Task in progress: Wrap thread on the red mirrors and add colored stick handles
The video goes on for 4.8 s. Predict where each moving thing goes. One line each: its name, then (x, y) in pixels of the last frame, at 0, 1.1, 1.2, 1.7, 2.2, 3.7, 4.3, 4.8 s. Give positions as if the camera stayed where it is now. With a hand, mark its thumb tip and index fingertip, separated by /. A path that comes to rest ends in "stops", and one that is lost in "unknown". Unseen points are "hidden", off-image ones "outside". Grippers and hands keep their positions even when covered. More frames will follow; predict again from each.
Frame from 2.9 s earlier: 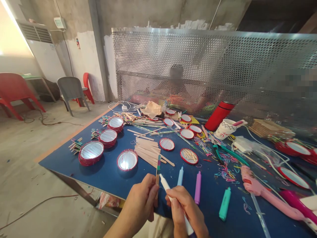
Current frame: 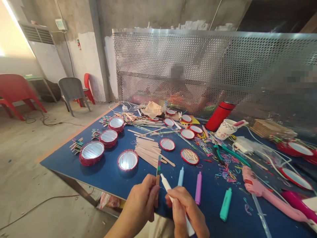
wooden craft stick with colored stripes: (158, 176) (158, 176) (158, 176) (158, 176) (158, 176) (153, 173) (151, 177) (149, 175)
white marker with dark blue end: (178, 205) (176, 205) (175, 203) (180, 205) (177, 205) (181, 202) (173, 194) (211, 185)
left hand: (157, 183)/(157, 194) (158, 184)/(158, 193) (158, 184)/(157, 194) (160, 183)/(156, 194) (159, 184)/(157, 194) (158, 183)/(153, 191) (155, 186)/(152, 191) (152, 183)/(150, 188)
right hand: (176, 197)/(168, 193) (175, 197)/(167, 194) (175, 197)/(167, 193) (177, 197)/(170, 193) (177, 197)/(168, 194) (178, 194)/(171, 189) (169, 190)/(164, 184) (202, 184)/(205, 174)

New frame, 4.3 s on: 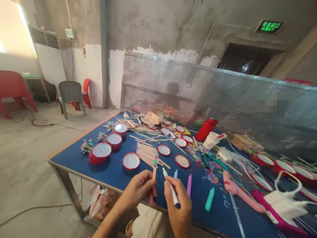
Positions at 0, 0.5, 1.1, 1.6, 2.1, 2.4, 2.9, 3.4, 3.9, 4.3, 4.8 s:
wooden craft stick with colored stripes: (155, 172) (153, 171) (156, 169) (162, 172) (162, 171) (163, 171) (161, 169) stops
white marker with dark blue end: (171, 188) (200, 184) (200, 180) stops
pink hot glue gun: (235, 190) (235, 190) (235, 190) (235, 190) (235, 190) (235, 190) (231, 183) (265, 191) (206, 198) (189, 195) (186, 195)
purple marker: (189, 185) (189, 185) (191, 184) (195, 187) stops
left hand: (159, 177)/(154, 185) (157, 175)/(153, 183) (160, 177)/(155, 185) (165, 185)/(159, 190) (166, 183)/(159, 189) (164, 183)/(159, 189) (165, 181)/(159, 188) (163, 181)/(158, 186) stops
right hand: (168, 183)/(164, 179) (193, 180)/(196, 175) (180, 183)/(178, 181) outside unknown

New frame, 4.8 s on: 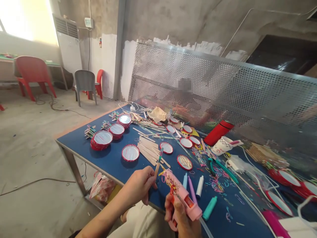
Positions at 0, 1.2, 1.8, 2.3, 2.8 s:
wooden craft stick with colored stripes: (158, 165) (150, 164) (154, 173) (154, 167) (156, 166)
pink hot glue gun: (181, 196) (182, 188) (175, 181) (257, 186) (179, 186)
left hand: (157, 176)/(153, 182) (154, 175)/(151, 181) (154, 188)/(151, 193) (156, 180)/(150, 185) (158, 176)/(153, 181)
right hand: (174, 196)/(165, 200) (174, 182)/(170, 195) (161, 173)/(163, 177) (225, 172)/(228, 176) (174, 182)/(167, 191)

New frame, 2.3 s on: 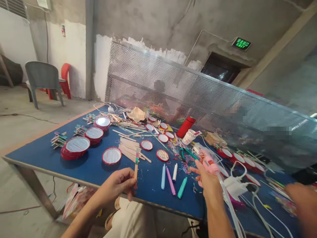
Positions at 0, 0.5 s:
pink hot glue gun: (209, 164) (159, 178)
right hand: (191, 158)/(193, 161) (155, 175)/(149, 186)

